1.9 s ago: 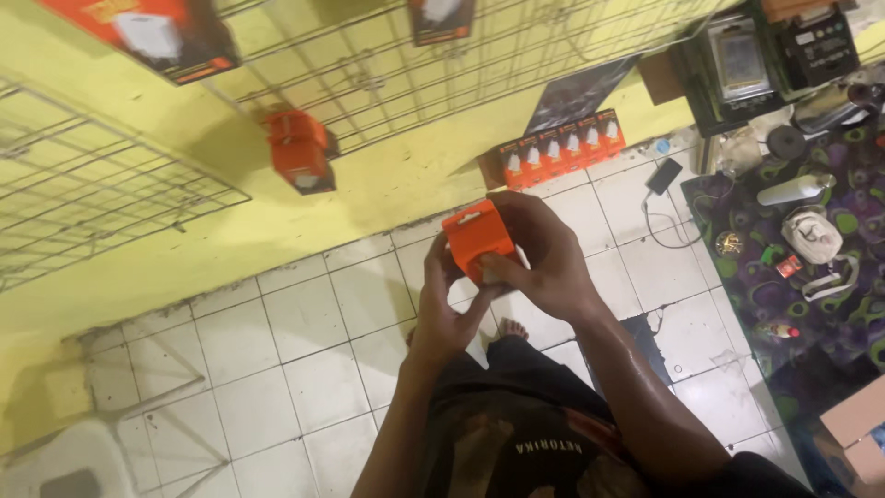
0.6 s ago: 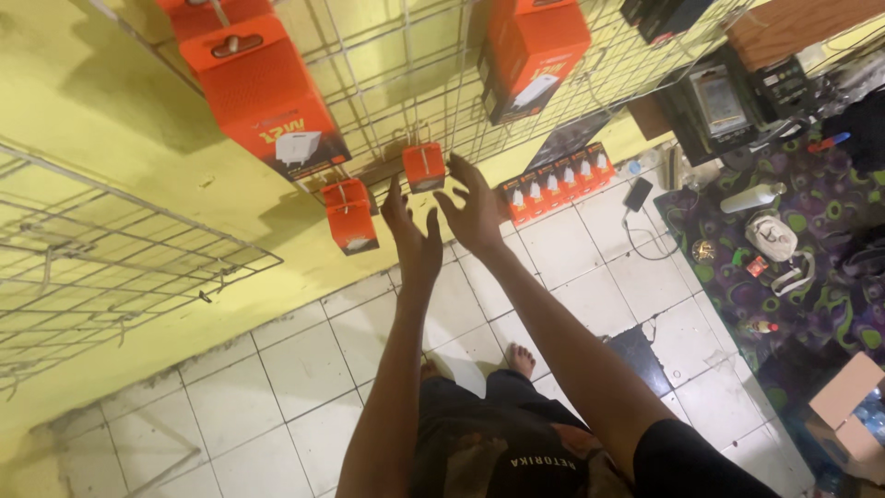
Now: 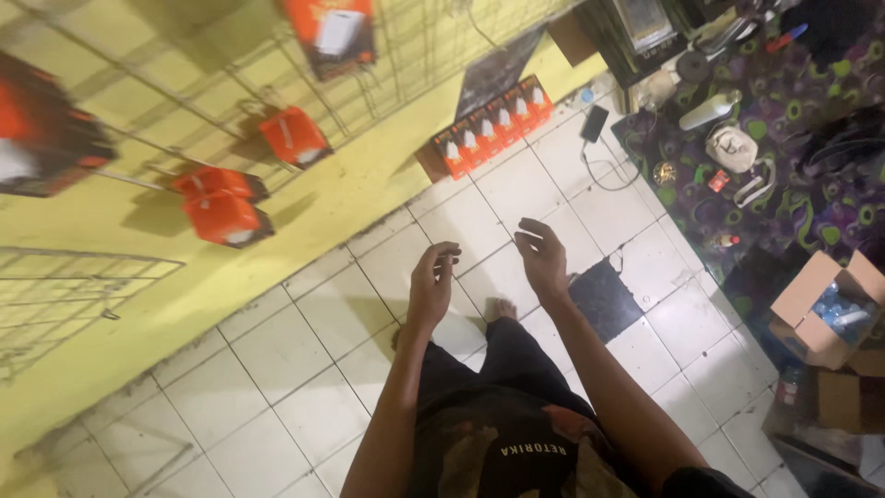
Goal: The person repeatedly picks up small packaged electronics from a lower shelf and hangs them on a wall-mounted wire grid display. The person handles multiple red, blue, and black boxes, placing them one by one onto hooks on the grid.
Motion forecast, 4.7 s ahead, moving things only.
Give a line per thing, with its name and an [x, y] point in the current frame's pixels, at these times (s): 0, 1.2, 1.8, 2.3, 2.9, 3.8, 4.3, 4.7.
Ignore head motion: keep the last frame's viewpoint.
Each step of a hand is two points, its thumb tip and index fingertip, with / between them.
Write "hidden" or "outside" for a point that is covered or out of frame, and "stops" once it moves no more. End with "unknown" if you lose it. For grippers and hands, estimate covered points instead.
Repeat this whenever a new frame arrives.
orange charger box: [452, 151] [461, 168] [490, 241] [358, 290] [293, 182] [297, 159] stops
orange charger box: [469, 140] [469, 140] [469, 140] [469, 140] [469, 140] [469, 140] [469, 140] [470, 169]
left hand: [450, 260]/[456, 251] [473, 193]/[455, 173] [484, 267]/[430, 233] [383, 303]/[307, 257] [310, 198]/[260, 166] [475, 253]/[461, 240] [481, 147]/[473, 127] [487, 182]/[472, 159]
right hand: [520, 240]/[524, 227] [469, 188]/[456, 187] [495, 243]/[489, 204] [382, 278]/[360, 222] [309, 185]/[295, 134] [541, 229]/[545, 214] [483, 165]/[480, 169] [483, 179]/[477, 185]

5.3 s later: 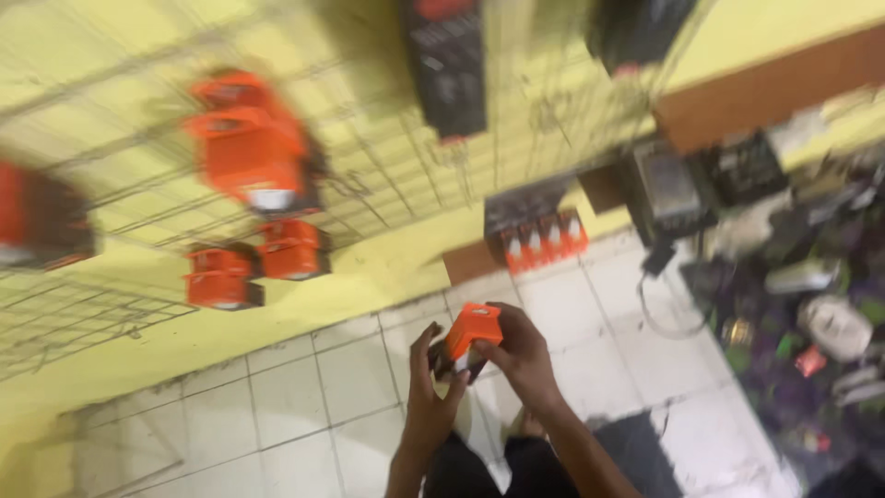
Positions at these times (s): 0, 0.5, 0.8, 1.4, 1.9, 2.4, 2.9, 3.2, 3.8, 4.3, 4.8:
orange charger box: [469, 340] [358, 324] [345, 269] [359, 233] [348, 219] stops
orange charger box: [514, 249] [514, 249] [514, 249] [514, 249] [514, 249] [514, 249] [505, 305] [476, 336] [328, 353] [342, 300] [352, 244]
left hand: [465, 374]/[433, 327] [373, 350]/[331, 295] [363, 288]/[329, 249] [374, 243]/[351, 228] [466, 329]/[462, 310] [500, 299]/[510, 262] [490, 370]/[485, 336] [440, 370]/[434, 338] [338, 388]/[310, 325] [338, 333]/[312, 281] [363, 277]/[330, 253]
right hand: [478, 346]/[486, 310] [374, 336]/[379, 275] [362, 275]/[369, 227] [376, 235]/[380, 210] [520, 346]/[525, 341] [517, 279]/[512, 279] [519, 319]/[519, 310] [485, 348]/[488, 324] [345, 365]/[355, 308] [365, 325]/[369, 279] [373, 288]/[379, 244]

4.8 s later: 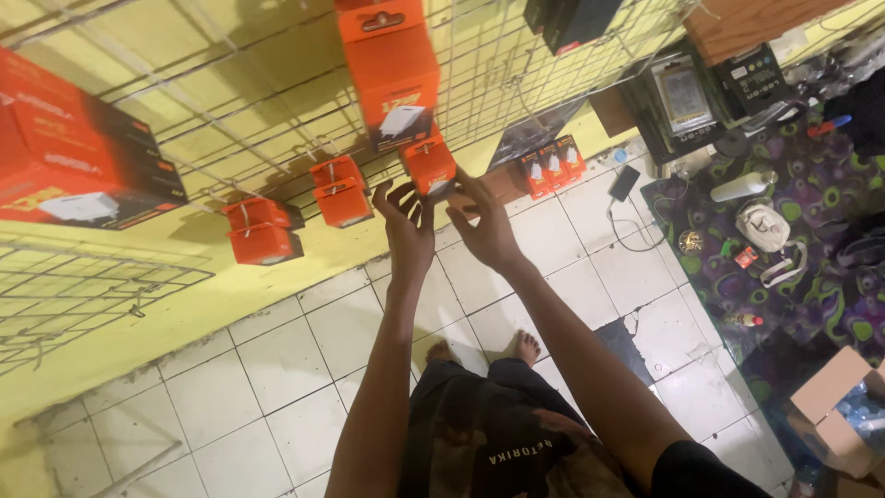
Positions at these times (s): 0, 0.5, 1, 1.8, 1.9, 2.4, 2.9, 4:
orange charger box: [536, 174] [536, 174] [536, 174] [559, 234] [559, 239] [547, 228] [546, 153] hidden
left hand: [431, 202]/[393, 180] [517, 278]/[505, 262] [540, 181]/[542, 160] [533, 263]/[526, 238] [538, 268]/[527, 235] [532, 268]/[513, 218] [536, 195]/[515, 153] [547, 216]/[540, 213]
right hand: [450, 209]/[455, 163] [559, 285]/[563, 270] [545, 196]/[536, 201] [560, 243]/[559, 234] [557, 242]/[559, 228] [553, 242]/[564, 192] [555, 167]/[556, 122] [555, 181]/[546, 191]

